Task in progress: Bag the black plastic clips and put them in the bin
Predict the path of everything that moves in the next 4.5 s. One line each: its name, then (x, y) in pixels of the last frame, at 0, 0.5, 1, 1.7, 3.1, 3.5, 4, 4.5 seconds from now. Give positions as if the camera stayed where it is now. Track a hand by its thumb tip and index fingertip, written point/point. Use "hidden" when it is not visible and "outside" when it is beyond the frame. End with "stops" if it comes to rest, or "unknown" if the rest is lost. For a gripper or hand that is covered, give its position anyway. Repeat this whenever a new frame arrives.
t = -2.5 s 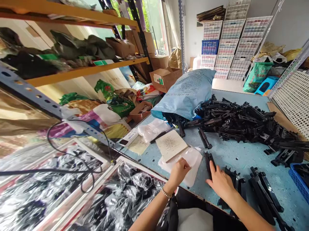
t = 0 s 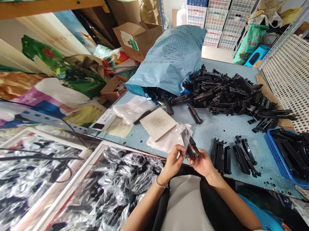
black plastic clip pair: (191, 146) (195, 143) (192, 143) (135, 133) (122, 135) stops
black plastic clip pair: (218, 155) (218, 155) (218, 155) (218, 155) (218, 155) (210, 144) (192, 131) (187, 128)
clear plastic bag: (187, 141) (195, 136) (193, 141) (135, 133) (122, 135) stops
left hand: (182, 153)/(184, 151) (196, 161)/(191, 142) (193, 153)/(191, 147) (135, 151)/(137, 139) (150, 146)/(153, 142) (181, 140)/(181, 142) (179, 137)/(176, 138) (178, 137)/(175, 138)
right hand: (196, 149)/(191, 148) (194, 147)/(199, 136) (195, 142)/(198, 139) (208, 156)/(209, 147) (220, 147)/(219, 143) (212, 155)/(214, 144) (193, 138)/(190, 139) (190, 135)/(187, 135)

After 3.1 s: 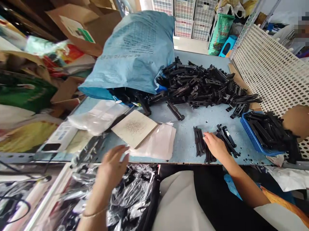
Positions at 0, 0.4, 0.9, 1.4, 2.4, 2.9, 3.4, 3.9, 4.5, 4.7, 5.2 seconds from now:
black plastic clip pair: (199, 141) (191, 138) (165, 131) (162, 128) (167, 142) (152, 140) (94, 152) (100, 146) (97, 149) stops
black plastic clip pair: (209, 153) (209, 153) (209, 153) (209, 153) (209, 153) (209, 153) (209, 153) (212, 147) (199, 140) (172, 133) (177, 139)
clear plastic bag: hidden (162, 139) (159, 143) (157, 143) (160, 133) (156, 134) (96, 149) (102, 144) (100, 147) stops
left hand: (128, 155)/(131, 149) (164, 140)/(165, 142) (161, 138)/(158, 139) (159, 138)/(157, 139) (157, 148)/(164, 135) (163, 159)/(171, 152) (92, 168)/(100, 161) (124, 155)/(123, 149) (161, 139)/(161, 142) (161, 137)/(162, 139) (152, 142)/(158, 132)
right hand: (203, 138)/(203, 134) (197, 147)/(198, 136) (174, 136)/(172, 137) (170, 133)/(169, 134) (174, 140)/(167, 146) (162, 158)/(160, 143) (123, 183)/(116, 176) (207, 149)/(209, 146) (202, 149)/(201, 145) (176, 140)/(174, 139) (185, 146)/(179, 149)

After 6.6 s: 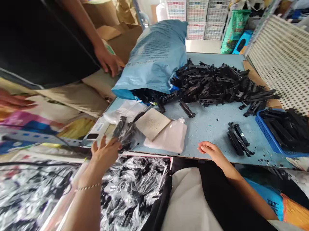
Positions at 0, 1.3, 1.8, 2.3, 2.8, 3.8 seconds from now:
black plastic clip pair: (235, 142) (185, 121) (182, 122) (183, 126) (179, 139) (177, 131)
clear plastic bag: (170, 137) (174, 137) (174, 137) (173, 137) (177, 131) (176, 129)
left hand: (116, 148)/(121, 149) (177, 134)/(173, 137) (177, 134)/(170, 133) (164, 135)/(170, 134) (166, 139)/(172, 125) (184, 146)/(181, 132)
right hand: (201, 146)/(198, 146) (189, 128)/(184, 129) (184, 125)/(181, 128) (183, 128)/(181, 131) (181, 144)/(183, 145) (179, 143)/(176, 135)

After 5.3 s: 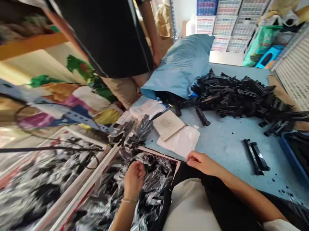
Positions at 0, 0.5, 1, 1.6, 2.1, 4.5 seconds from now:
black plastic clip pair: (256, 156) (256, 153) (218, 139) (201, 148) (194, 143) hidden
clear plastic bag: (182, 141) (187, 141) (189, 141) (187, 139) (190, 138) hidden
left hand: (148, 157)/(151, 159) (187, 142)/(187, 143) (189, 140)/(188, 142) (178, 140)/(185, 132) (191, 159)/(203, 147) unknown
right hand: (188, 163)/(188, 163) (251, 162)/(261, 155) (216, 144)/(208, 145) (205, 146)/(197, 153) (197, 145)/(197, 140) (214, 152)/(210, 154)

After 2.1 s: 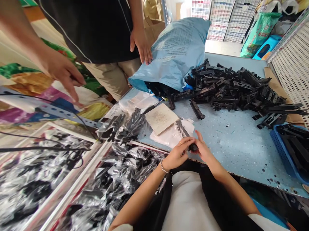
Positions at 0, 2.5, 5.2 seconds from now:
right hand: (191, 139)/(191, 134) (208, 145)/(205, 147) (208, 143)/(206, 141)

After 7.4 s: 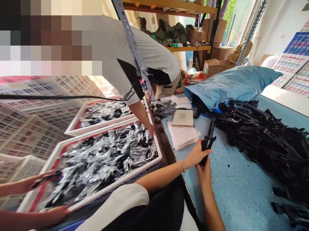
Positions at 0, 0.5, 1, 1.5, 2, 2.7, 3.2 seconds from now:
black plastic clip: (206, 149) (203, 155) (199, 153) (207, 169) (210, 168) (212, 172) (209, 170)
left hand: (213, 151)/(207, 143) (204, 141)/(210, 146) (207, 149)/(204, 146) (215, 174)/(215, 167) (216, 172)/(217, 163) (219, 174)/(217, 171) (216, 174)/(218, 167)
right hand: (196, 160)/(202, 152) (196, 166)/(196, 161) (203, 162)/(201, 160) (221, 162)/(218, 161) (225, 164)/(218, 169) (226, 165)/(219, 172) (223, 164)/(217, 172)

